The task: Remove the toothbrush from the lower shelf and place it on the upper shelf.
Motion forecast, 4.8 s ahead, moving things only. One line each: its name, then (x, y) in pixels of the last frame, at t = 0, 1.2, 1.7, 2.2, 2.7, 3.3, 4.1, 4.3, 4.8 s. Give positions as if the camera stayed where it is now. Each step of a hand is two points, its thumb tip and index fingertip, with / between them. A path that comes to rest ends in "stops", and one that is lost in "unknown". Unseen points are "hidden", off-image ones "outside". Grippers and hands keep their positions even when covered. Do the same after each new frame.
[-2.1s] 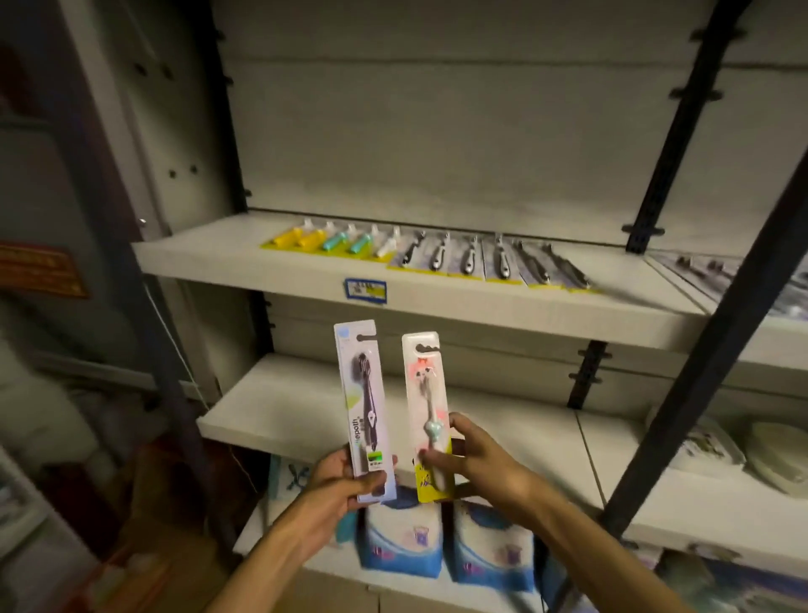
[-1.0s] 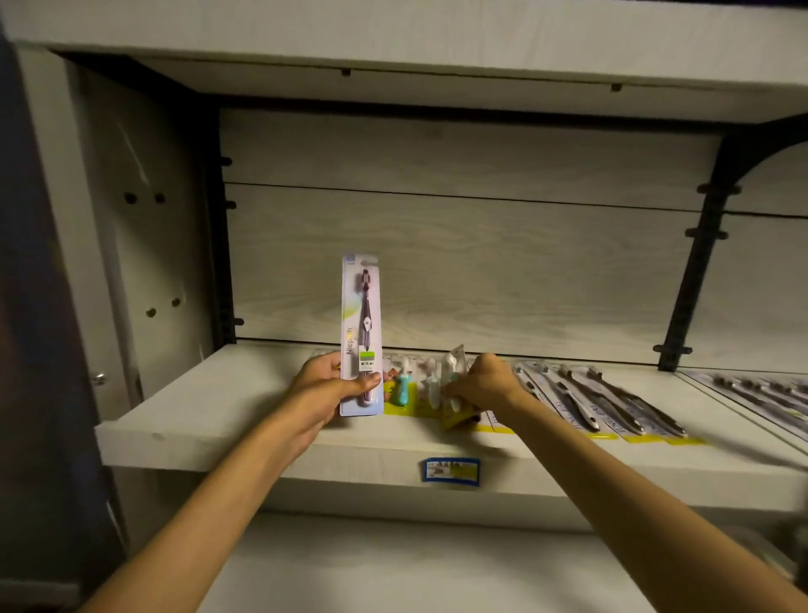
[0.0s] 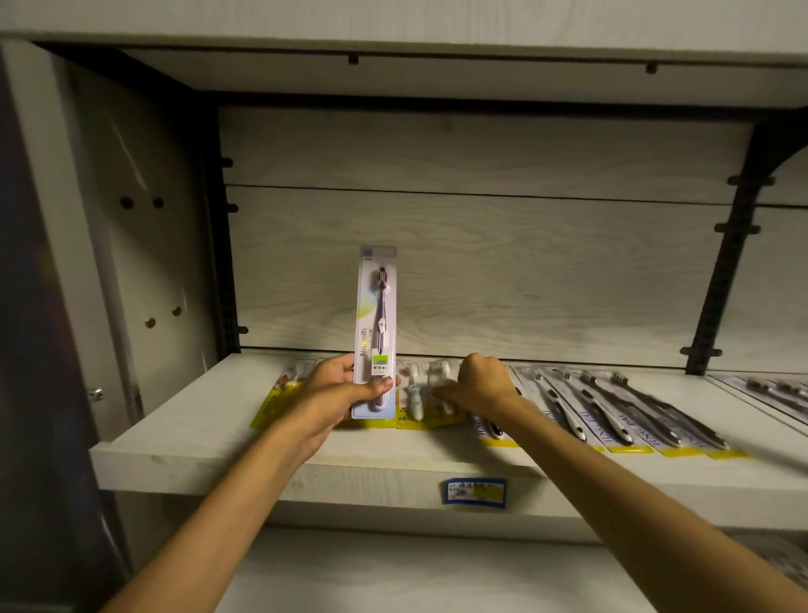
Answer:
purple toothbrush in lilac pack: (375, 332) (638, 370) outside outside outside outside outside outside outside
left hand: (392, 385)/(388, 365) (578, 420)/(542, 382) outside outside outside outside outside outside outside
right hand: (431, 386)/(463, 394) (620, 417)/(604, 400) outside outside outside outside outside outside outside

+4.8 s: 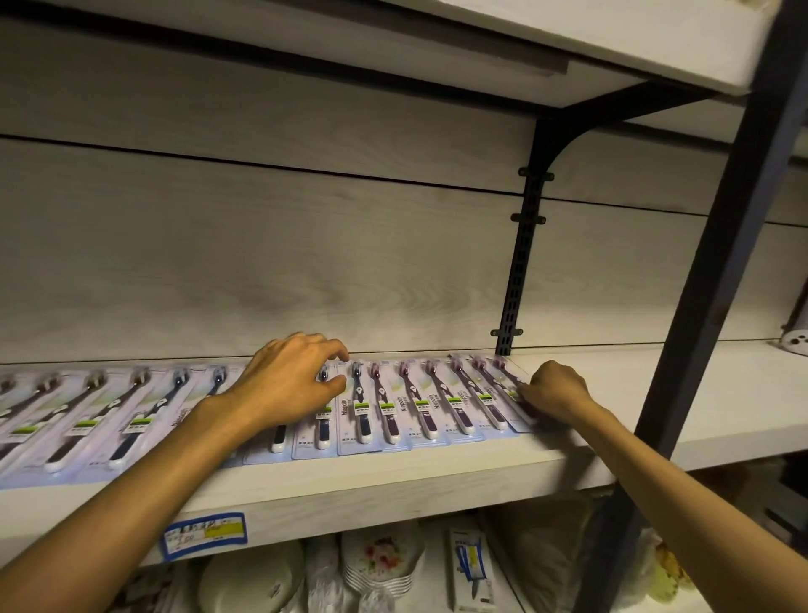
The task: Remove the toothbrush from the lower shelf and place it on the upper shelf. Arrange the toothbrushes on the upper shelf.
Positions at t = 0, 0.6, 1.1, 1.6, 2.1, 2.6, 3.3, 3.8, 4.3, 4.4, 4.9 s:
left hand: (346, 371)/(349, 351) (335, 378)/(339, 357) (288, 373)/(290, 324) (49, 436)/(68, 367) outside unknown
right hand: (522, 389)/(538, 398) (511, 378)/(530, 384) (385, 371)/(386, 344) (88, 426)/(98, 370) outside unknown

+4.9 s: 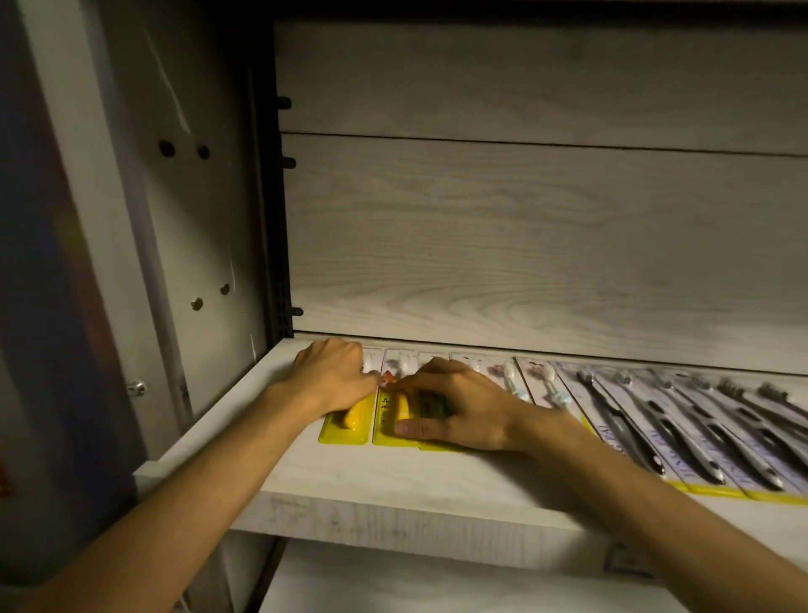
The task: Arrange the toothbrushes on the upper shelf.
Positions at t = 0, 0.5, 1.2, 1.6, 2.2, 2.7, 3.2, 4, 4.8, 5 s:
teal child's toothbrush pack: (437, 407) (437, 407) (432, 403) (430, 401) (423, 402) (421, 403) (422, 401) (419, 400) stops
teal child's toothbrush pack: (470, 403) (470, 403) (470, 403) (470, 403) (470, 403) (470, 403) (467, 405) (466, 404) (457, 402) (452, 402)
left hand: (376, 370)/(352, 369) (378, 367)/(354, 364) (381, 365)/(368, 347) (419, 397)/(403, 368) (400, 384)/(399, 367) (421, 382)/(409, 354) (431, 368)/(414, 346) (433, 410)/(441, 378) (426, 404)/(434, 380) (431, 410)/(436, 377)
right hand: (396, 423)/(392, 384) (392, 421)/(397, 381) (382, 411)/(393, 389) (423, 423)/(415, 385) (419, 426)/(410, 382) (433, 409)/(431, 365) (465, 432)/(449, 388) (461, 431)/(449, 387) (451, 430)/(440, 386) (447, 428)/(442, 385)

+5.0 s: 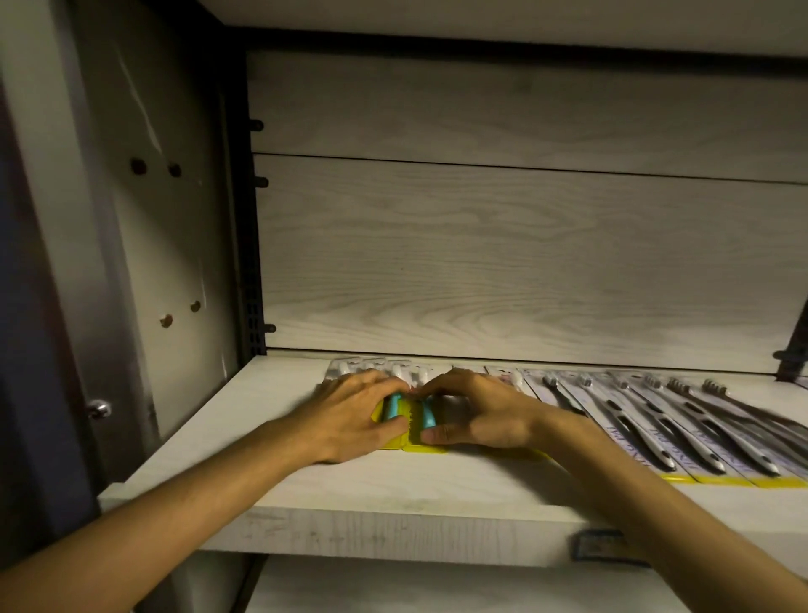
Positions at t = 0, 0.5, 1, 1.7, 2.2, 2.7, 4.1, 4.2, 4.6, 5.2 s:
white child's toothbrush pack: (527, 398) (527, 398) (527, 398) (527, 398) (527, 398) (527, 398) (527, 398) (527, 398) (514, 408) (505, 407)
yellow child's toothbrush pack: (376, 405) (377, 404) (380, 403) (409, 388) (434, 375) stops
teal child's toothbrush pack: (391, 406) (396, 408) (396, 410) (404, 417) stops
teal child's toothbrush pack: (427, 409) (428, 411) (429, 413) (430, 417) (430, 417) (430, 417) (440, 404) (443, 409) (449, 411) (449, 411)
white child's toothbrush pack: (488, 402) (488, 402) (488, 402) (488, 402) (493, 411) (481, 410) (461, 411) stops
left hand: (407, 417)/(411, 386) (399, 414)/(399, 371) (405, 411)/(402, 375) (461, 394)/(457, 354) (515, 399)/(461, 411) (492, 376)/(453, 387) (455, 408)/(439, 384) (455, 396)/(437, 369) (472, 441)/(473, 399) (466, 434)/(469, 396)
right hand: (423, 434)/(417, 394) (413, 435)/(406, 378) (404, 443)/(402, 389) (525, 404)/(514, 370) (541, 442)/(519, 409) (524, 443)/(499, 386) (464, 433)/(449, 398) (474, 420)/(461, 381) (495, 432)/(483, 406) (493, 439)/(480, 400)

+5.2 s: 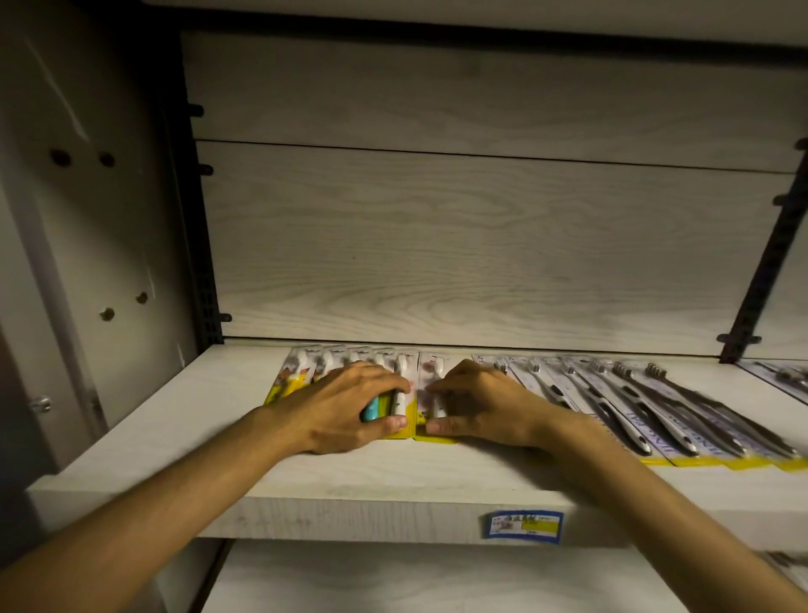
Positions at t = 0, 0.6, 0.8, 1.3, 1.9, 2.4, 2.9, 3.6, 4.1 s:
white child's toothbrush pack: (437, 396) (426, 397) (426, 398) (436, 399) (472, 387) stops
white child's toothbrush pack: (399, 396) (400, 395) (448, 386) stops
black toothbrush pack: (506, 374) (506, 374) (506, 374) (506, 374) (506, 374) (556, 408) (540, 408) (514, 410) (516, 408)
black and white toothbrush pack: (552, 388) (552, 388) (552, 388) (552, 388) (552, 388) (552, 388) (552, 388) (552, 388) (555, 409)
left hand: (404, 421)/(413, 384) (404, 417)/(402, 366) (380, 432)/(387, 374) (388, 433)/(397, 379) (427, 434)/(427, 380) (478, 448)/(484, 395) (479, 434)/(477, 390) (478, 430)/(475, 382) (502, 453)/(503, 402)
right hand: (428, 426)/(425, 387) (414, 424)/(408, 384) (406, 428)/(404, 385) (414, 431)/(412, 390) (511, 416)/(495, 376) (539, 451)/(507, 399) (525, 450)/(499, 397) (506, 421)/(488, 379) (547, 438)/(520, 392)

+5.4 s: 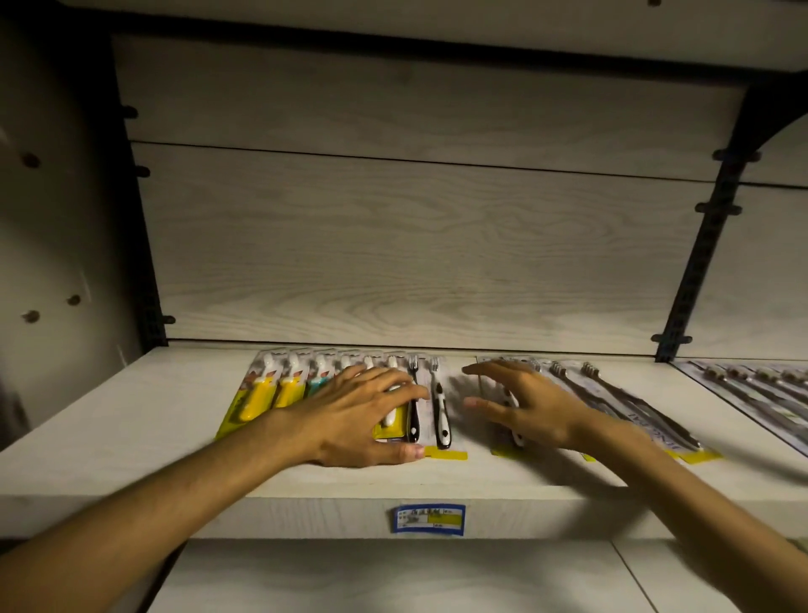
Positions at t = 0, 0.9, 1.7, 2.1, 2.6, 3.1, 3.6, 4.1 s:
black toothbrush pack: (414, 403) (427, 404) (441, 381) stops
black and white toothbrush pack: (509, 407) (497, 405) (466, 405) stops
black and white toothbrush pack: (540, 372) (540, 372) (540, 372) (561, 389) (588, 411) (569, 414) (529, 411) (527, 409)
dark gray toothbrush pack: (601, 401) (601, 401) (601, 401) (601, 401) (601, 401) (587, 381) (543, 394) (552, 413)
left hand: (423, 447)/(429, 384) (463, 451)/(453, 394) (453, 440)/(449, 385) (461, 437)/(452, 377) (501, 446)/(482, 390) (486, 431)/(475, 385) stops
right hand: (468, 399)/(463, 368) (486, 426)/(475, 386) (462, 409)/(456, 376) (501, 378)/(486, 368) (550, 416)/(525, 385) (536, 400)/(507, 381) (492, 388)/(483, 366) (507, 423)/(488, 388)

